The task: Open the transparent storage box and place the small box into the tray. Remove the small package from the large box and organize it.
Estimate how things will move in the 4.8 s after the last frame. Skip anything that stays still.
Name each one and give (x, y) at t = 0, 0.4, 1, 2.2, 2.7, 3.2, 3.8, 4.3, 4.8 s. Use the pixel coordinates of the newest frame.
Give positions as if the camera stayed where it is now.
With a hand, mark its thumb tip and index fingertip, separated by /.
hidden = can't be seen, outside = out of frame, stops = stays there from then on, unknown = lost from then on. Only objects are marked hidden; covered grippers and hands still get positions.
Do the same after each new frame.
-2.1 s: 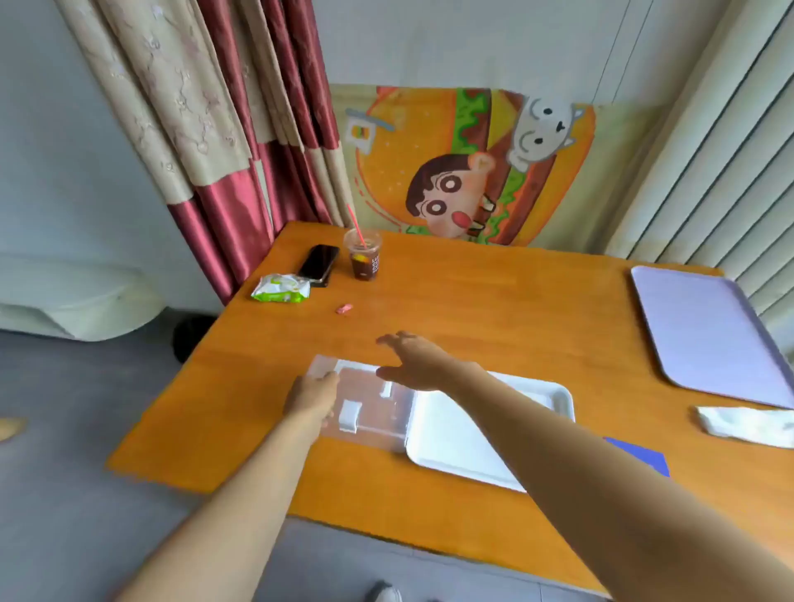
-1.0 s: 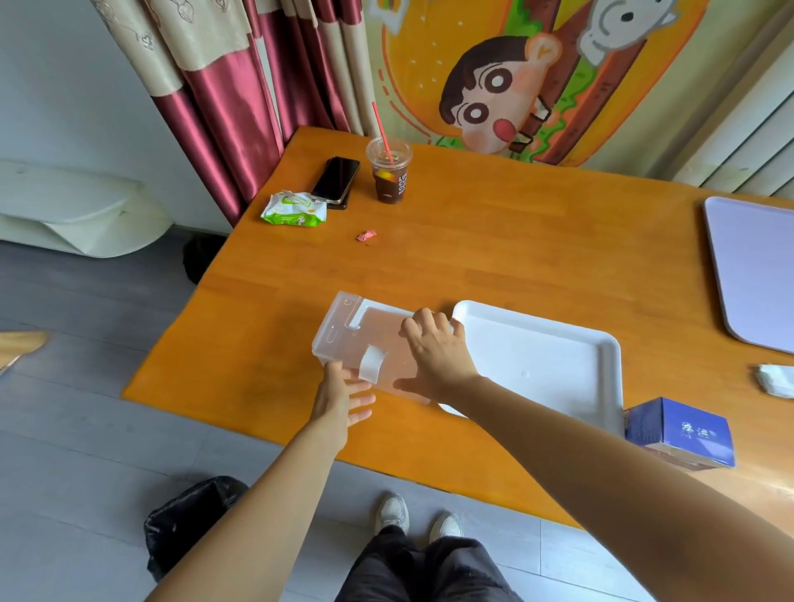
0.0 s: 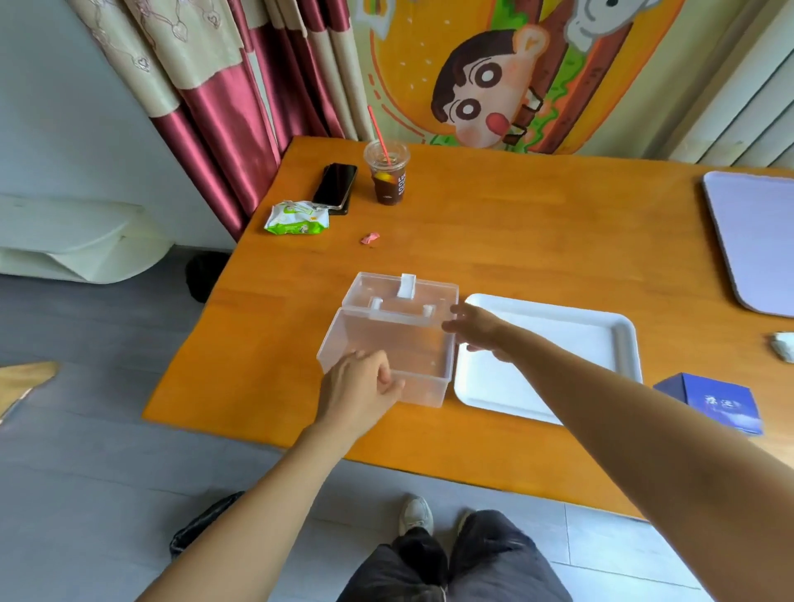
blue and white bandage carton: (712, 405) (712, 405) (723, 372) (592, 377) (592, 389) (601, 390) (576, 368) (555, 353) (560, 331)
loose bunch of wrapped bandages: hidden hidden hidden hidden hidden hidden hidden (575, 334) (579, 316)
left hand: (403, 374)/(387, 377) (474, 352)/(458, 345) (533, 414)/(522, 388) (565, 375)/(553, 371) (564, 397)/(557, 369) (589, 389)/(561, 363) (570, 371)/(544, 343) (553, 361)/(538, 334) (555, 345)/(534, 314)
right hand: (443, 325)/(448, 310) (571, 335)/(555, 331) (681, 375)/(726, 356) (638, 335)/(631, 343) (616, 366)/(614, 339) (604, 372)/(598, 361) (577, 345)/(594, 349) (567, 340)/(575, 342) (571, 320)/(583, 323)

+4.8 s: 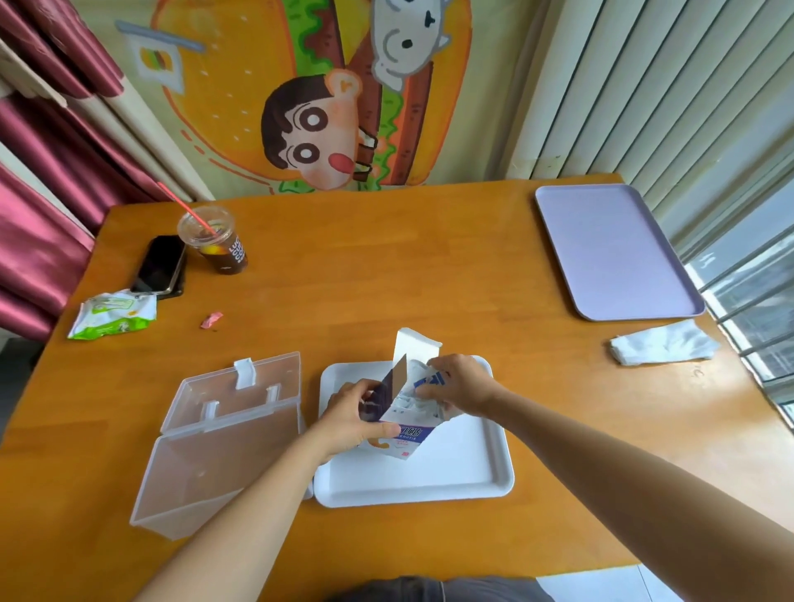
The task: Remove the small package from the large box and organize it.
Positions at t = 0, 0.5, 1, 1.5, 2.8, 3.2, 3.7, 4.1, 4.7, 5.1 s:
blue and white bandage carton: (399, 413) (380, 370) (368, 378) stops
loose bunch of wrapped bandages: (424, 381) (444, 336) (455, 389) (430, 429) (446, 410) (430, 423) (422, 428) (421, 431) (409, 429) (399, 444)
small stack of wrapped bandages: hidden hidden hidden hidden hidden hidden (433, 419) (436, 424) (460, 410) (464, 407)
left hand: (402, 424)/(384, 386) (384, 412)/(359, 370) (340, 402)/(338, 398) (423, 431)/(415, 422) (394, 424)/(370, 413) (425, 424)/(438, 413) (416, 433)/(429, 421) (422, 429)/(423, 419) (416, 420)/(409, 420) (392, 425)/(373, 420)
right hand: (416, 390)/(431, 387) (456, 340)/(457, 344) (466, 387)/(471, 393) (441, 427)/(443, 428) (458, 414)/(466, 412) (439, 426)/(444, 397) (429, 429)/(440, 427) (433, 425)/(438, 426) (456, 409)/(452, 410) (463, 406)/(473, 413)

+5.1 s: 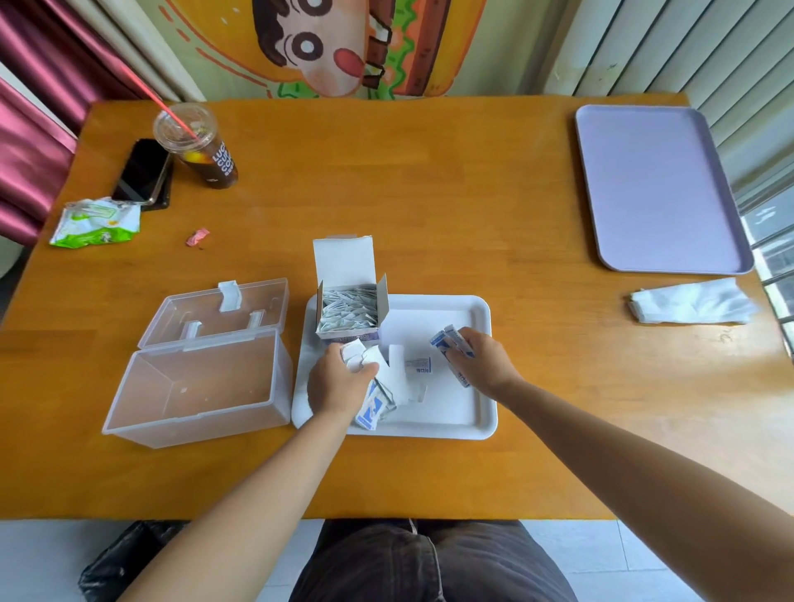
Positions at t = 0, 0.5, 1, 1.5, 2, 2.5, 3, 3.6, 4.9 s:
loose bunch of wrapped bandages: (376, 382) (359, 367) (340, 369) stops
small stack of wrapped bandages: (454, 351) (463, 354) (422, 354) (448, 330) (462, 345) (433, 362) stops
left hand: (375, 362)/(356, 355) (413, 380)/(424, 351) (378, 410)/(401, 382) (394, 381)/(389, 357) (403, 356)/(404, 363) (421, 360)/(415, 361) (423, 355)/(421, 354) (424, 351)/(415, 354) (419, 351)/(434, 346)
right hand: (453, 350)/(462, 359) (460, 348)/(455, 355) (411, 369)/(423, 350) (441, 356)/(445, 354) (461, 330)/(432, 352) (431, 345)/(435, 352) (436, 331)/(442, 339) (431, 356)/(438, 361) (438, 357)/(448, 363)

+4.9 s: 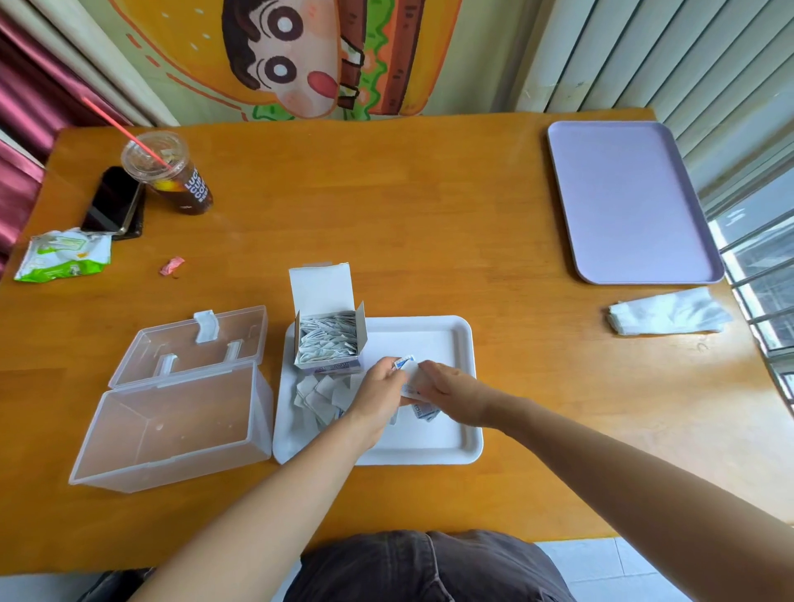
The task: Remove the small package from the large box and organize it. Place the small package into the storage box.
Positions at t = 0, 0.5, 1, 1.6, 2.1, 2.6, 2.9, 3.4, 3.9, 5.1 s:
small stack of wrapped bandages: (414, 385) (409, 382) (416, 382) (418, 363) (421, 373) (421, 373) (410, 388) (238, 405) (189, 415) (170, 472)
left hand: (401, 376)/(417, 370) (393, 379)/(397, 366) (404, 364)/(404, 364) (397, 362)/(413, 356) (393, 384)/(398, 358) (400, 380)/(404, 364) (397, 381)/(398, 381) (176, 423)/(185, 412) (84, 442)/(89, 431) (112, 416)/(106, 404)
right hand: (421, 381)/(431, 388) (423, 378)/(430, 373) (423, 381)/(424, 369) (432, 368)/(440, 365) (446, 393)/(437, 370) (441, 373)/(436, 370) (427, 383)/(431, 389) (265, 405)/(268, 423) (211, 413)/(215, 397) (187, 430)/(177, 445)

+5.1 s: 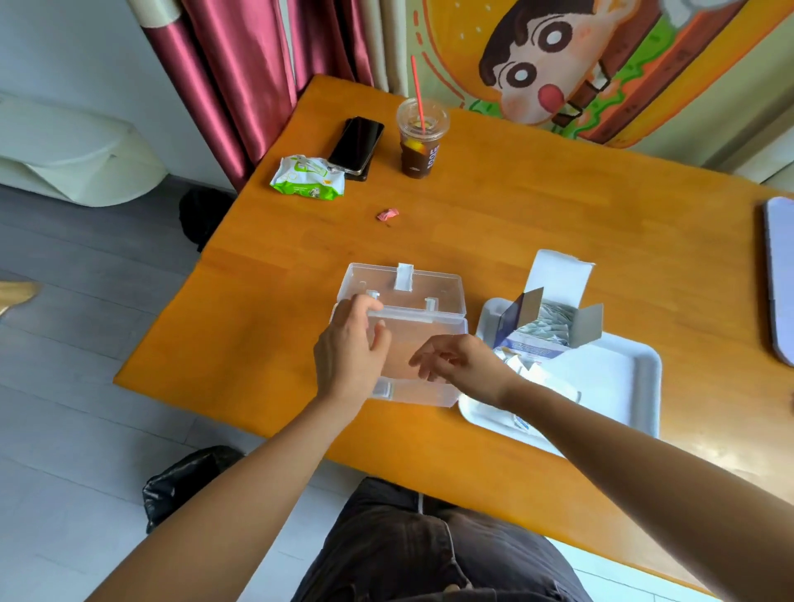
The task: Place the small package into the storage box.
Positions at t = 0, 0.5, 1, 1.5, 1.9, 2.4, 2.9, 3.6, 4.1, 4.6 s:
blue and white bandage packet: hidden hidden hidden (550, 396) (530, 375) (378, 365) (363, 387) (359, 387) (364, 385) (370, 383)
left hand: (377, 321)/(375, 309) (523, 388)/(528, 383) (518, 410)/(513, 422) (528, 395)/(526, 395) (522, 361)/(514, 367) (341, 355)/(333, 337) (338, 364)/(329, 351) (339, 365)/(330, 349) (391, 336)/(396, 316) (508, 388)/(525, 366)
right hand: (428, 356)/(415, 365) (559, 404)/(558, 370) (557, 405)/(553, 376) (553, 400)/(544, 385) (538, 373)/(524, 372) (394, 353)/(382, 351) (380, 374)/(370, 372) (365, 374)/(345, 377) (458, 345)/(439, 352) (571, 403)/(555, 367)

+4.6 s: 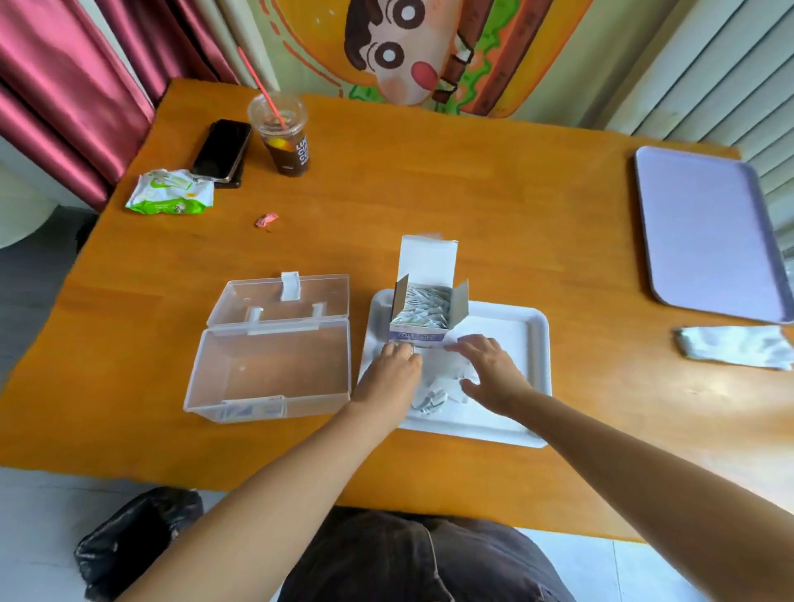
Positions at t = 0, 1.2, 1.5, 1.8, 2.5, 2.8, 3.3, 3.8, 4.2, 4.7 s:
loose bunch of wrapped bandages: (437, 387) (437, 387) (437, 387) (432, 363) (445, 375) (444, 379) (451, 377) (462, 374) stops
left hand: (398, 379)/(415, 354) (404, 373)/(417, 345) (407, 368)/(414, 353) (415, 362)/(413, 340) (438, 371)/(436, 368) (428, 365)/(427, 368) (442, 369)/(435, 363) (426, 377)/(428, 375) (427, 361)/(429, 368) (435, 358)/(428, 358)
right hand: (465, 381)/(449, 348) (456, 388)/(446, 368) (429, 389)/(435, 366) (448, 362)/(450, 364) (449, 374)/(445, 386) (452, 381)/(458, 389) (457, 361)/(465, 384) (490, 356)/(489, 370) (494, 367)/(485, 367) (505, 367)/(492, 363)

